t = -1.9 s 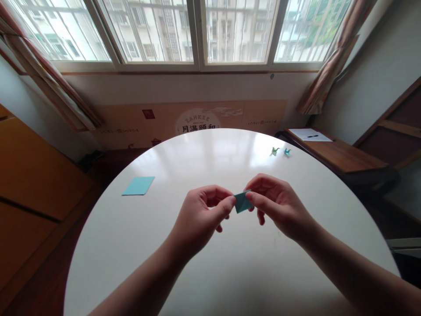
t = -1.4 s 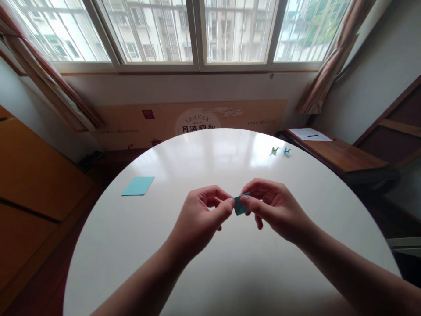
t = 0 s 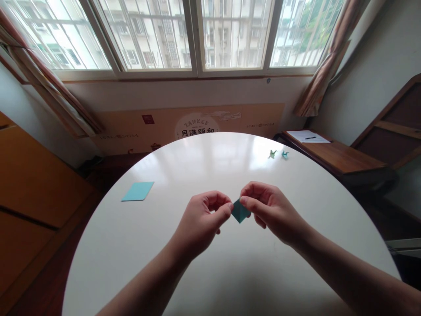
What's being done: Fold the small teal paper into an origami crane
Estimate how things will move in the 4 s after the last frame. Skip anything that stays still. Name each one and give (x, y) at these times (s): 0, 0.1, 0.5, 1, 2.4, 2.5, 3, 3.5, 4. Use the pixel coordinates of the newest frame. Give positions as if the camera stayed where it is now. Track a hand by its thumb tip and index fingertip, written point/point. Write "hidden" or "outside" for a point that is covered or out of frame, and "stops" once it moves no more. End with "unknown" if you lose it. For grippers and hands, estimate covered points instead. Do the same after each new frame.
small folded teal origami paper: (239, 210) (236, 205) (237, 209) (236, 212) (234, 214) (234, 211) (230, 202) (226, 202) (227, 199)
left hand: (235, 205)/(233, 212) (234, 200)/(231, 209) (239, 204)/(238, 205) (238, 204)/(238, 210) (236, 204)/(235, 211) (236, 204)/(235, 208) (229, 198)/(228, 203) (227, 196)/(226, 204) (229, 201)/(227, 206)
right hand: (238, 202)/(241, 206) (237, 200)/(239, 203) (239, 206)/(241, 211) (239, 206)/(243, 212) (237, 205)/(242, 212) (237, 202)/(241, 209) (229, 208)/(233, 213) (227, 210)/(229, 211) (230, 199)/(232, 205)

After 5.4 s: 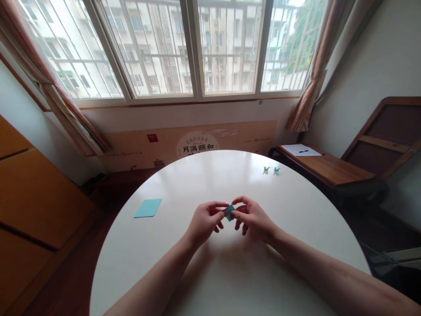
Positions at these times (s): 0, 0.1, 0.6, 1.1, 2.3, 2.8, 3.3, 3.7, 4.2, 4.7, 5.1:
small folded teal origami paper: (230, 212) (230, 212) (232, 214) (232, 217) (233, 223) (232, 214) (231, 221) (231, 242) (235, 244) stops
left hand: (229, 212)/(230, 208) (227, 212)/(230, 209) (229, 214)/(231, 213) (232, 212)/(229, 211) (233, 217)/(233, 220) (232, 209)/(232, 210) (233, 221)/(231, 214) (218, 237)/(218, 246) (230, 258)/(242, 254) (231, 252)/(241, 249) (230, 251)/(240, 248)
right hand: (228, 212)/(231, 207) (229, 211)/(232, 208) (233, 211)/(233, 207) (234, 218)/(232, 217) (233, 218)/(235, 218) (235, 215)/(237, 209) (234, 224)/(235, 226) (238, 247)/(235, 247) (242, 244)/(238, 249) (243, 240)/(242, 247) (243, 240)/(241, 246)

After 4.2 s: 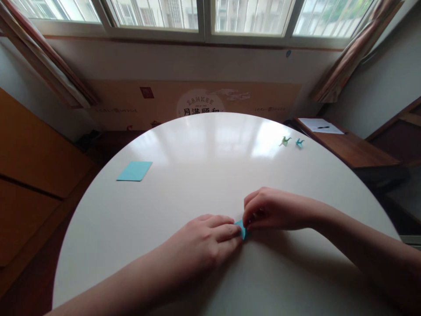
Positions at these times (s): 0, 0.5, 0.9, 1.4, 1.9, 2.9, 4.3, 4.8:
left hand: (234, 249)/(251, 243) (237, 243)/(250, 237) (235, 240)/(248, 235) (235, 241)/(246, 236) (235, 244)/(247, 240) (235, 244)/(243, 243) (253, 270)/(250, 236) (249, 269)/(247, 240)
right hand: (250, 230)/(245, 235) (252, 224)/(250, 232) (251, 223)/(248, 231) (250, 223)/(250, 232) (250, 223)/(251, 233) (250, 223)/(250, 231) (252, 227)/(259, 240) (250, 223)/(253, 234)

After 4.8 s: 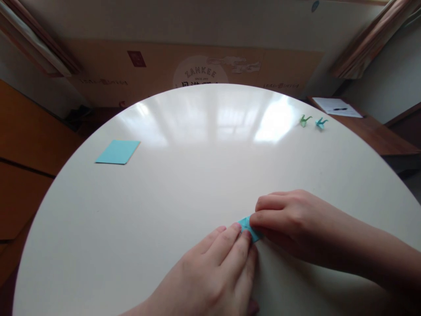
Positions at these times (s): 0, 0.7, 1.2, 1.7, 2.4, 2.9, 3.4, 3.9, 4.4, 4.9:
left hand: (259, 287)/(256, 247) (258, 302)/(261, 242) outside/(258, 249) (262, 301)/(256, 243) (259, 303)/(261, 247) (262, 304)/(259, 246) (261, 307)/(260, 242) (259, 304)/(259, 242) (262, 308)/(259, 244) (262, 311)/(257, 244)
right hand: (260, 224)/(262, 237) (264, 226)/(263, 240) (269, 219)/(262, 229) (263, 223)/(264, 235) (279, 228)/(283, 243) (273, 230)/(280, 240) (260, 222)/(265, 233) (268, 223)/(272, 235) (281, 215)/(282, 227) (262, 229)/(251, 232)

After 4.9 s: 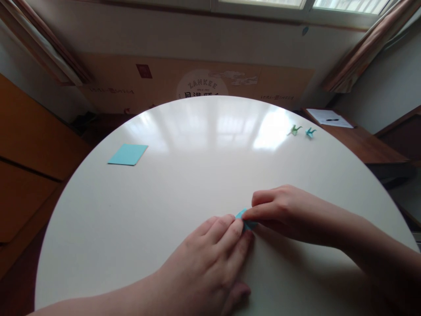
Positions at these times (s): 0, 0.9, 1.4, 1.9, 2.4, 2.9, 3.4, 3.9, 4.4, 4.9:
small folded teal origami paper: (245, 220) (252, 231) (246, 220) (244, 222) (245, 224) (248, 224) (244, 218) (242, 230) (241, 228) (243, 225)
left hand: (253, 287)/(250, 235) (236, 261)/(247, 245) (248, 267)/(250, 239) (244, 267)/(249, 240) (235, 226)/(245, 225) (243, 252)/(253, 252) (221, 219)/(233, 219) (235, 235)/(243, 232) (234, 225)/(241, 230) (238, 231)/(243, 233)
right hand: (254, 223)/(245, 226) (269, 224)/(270, 220) (263, 228)/(260, 220) (262, 206)/(254, 202) (257, 231)/(274, 228) (259, 228)/(256, 225) (259, 224)/(251, 237) (257, 241)/(248, 246) (246, 238)/(244, 235) (250, 232)/(247, 233)

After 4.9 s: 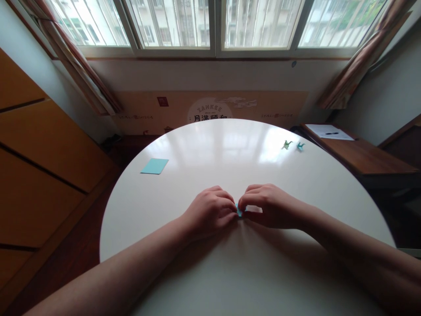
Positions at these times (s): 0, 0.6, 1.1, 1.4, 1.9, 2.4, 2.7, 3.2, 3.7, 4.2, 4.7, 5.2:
left hand: (236, 214)/(239, 216) (239, 214)/(240, 218) (238, 215)/(239, 219) (238, 211)/(238, 212) (235, 221)/(241, 219) (236, 220)/(240, 218) (237, 220)/(243, 214) (237, 225)/(243, 217) (237, 222)/(243, 216) (238, 221)/(244, 214) (248, 245)/(245, 214) (246, 246)/(246, 215)
right hand: (244, 216)/(243, 216) (250, 214)/(243, 214) (253, 213)/(245, 214) (244, 216)/(242, 214) (246, 215)/(243, 218) (244, 208)/(243, 211) (246, 207)/(246, 212) (246, 208)/(244, 212) (248, 209)/(243, 215) (247, 208)/(244, 214) (250, 200)/(249, 201) (250, 207)/(246, 211)

